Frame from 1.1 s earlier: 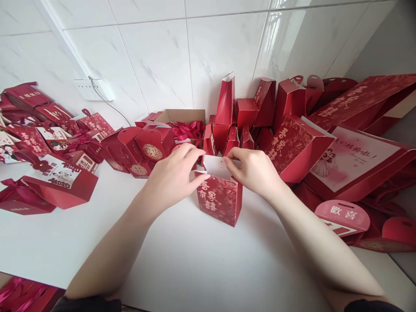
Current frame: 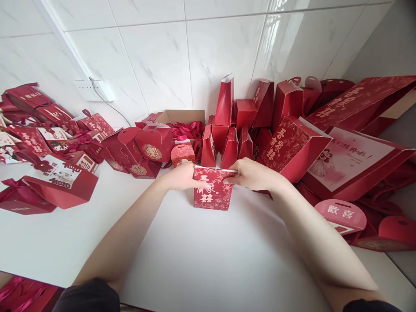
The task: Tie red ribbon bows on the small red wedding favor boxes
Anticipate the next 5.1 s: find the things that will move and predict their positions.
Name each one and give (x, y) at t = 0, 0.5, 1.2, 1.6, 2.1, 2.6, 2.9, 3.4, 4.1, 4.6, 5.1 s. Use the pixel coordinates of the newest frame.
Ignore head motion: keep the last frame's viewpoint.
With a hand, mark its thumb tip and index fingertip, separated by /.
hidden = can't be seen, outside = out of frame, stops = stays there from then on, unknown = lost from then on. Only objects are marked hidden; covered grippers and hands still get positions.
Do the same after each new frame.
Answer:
small red favor box with floral print and gold characters: (213, 188) (212, 192) (176, 170) (188, 182) (205, 189) (207, 194) (207, 192) stops
short red ribbon strip: hidden hidden (219, 185) (216, 183) (214, 169) (211, 173) (212, 166) (215, 158) (207, 165) (206, 161) (202, 166)
left hand: (210, 185)/(207, 182) (208, 183)/(192, 182) (171, 151)/(170, 151) (188, 166)/(188, 168) (202, 174)/(204, 177) (202, 176)/(208, 178) (203, 171)/(210, 176) (202, 178)/(212, 167) (206, 175)/(197, 177) (199, 171)/(194, 174) (203, 175)/(205, 178)
right hand: (227, 181)/(239, 183) (219, 176)/(235, 185) (217, 175)/(213, 176) (215, 184)/(212, 186) (217, 166)/(215, 166) (214, 173)/(209, 172) (214, 163)/(213, 158) (221, 156)/(221, 151) (213, 170)/(211, 172) (211, 175)/(206, 177) (211, 181)/(203, 187)

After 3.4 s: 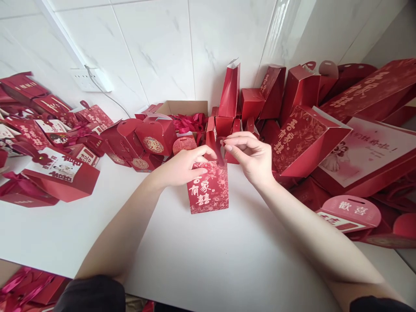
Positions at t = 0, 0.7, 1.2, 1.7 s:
short red ribbon strip: (221, 150) (212, 158) (210, 153) (206, 160)
left hand: (206, 171)/(217, 161) (210, 169)/(201, 170) (202, 165)/(197, 167) (207, 168)/(209, 172)
right hand: (227, 148)/(227, 143) (218, 163)/(216, 166) (216, 169)/(210, 170) (215, 175)/(208, 181)

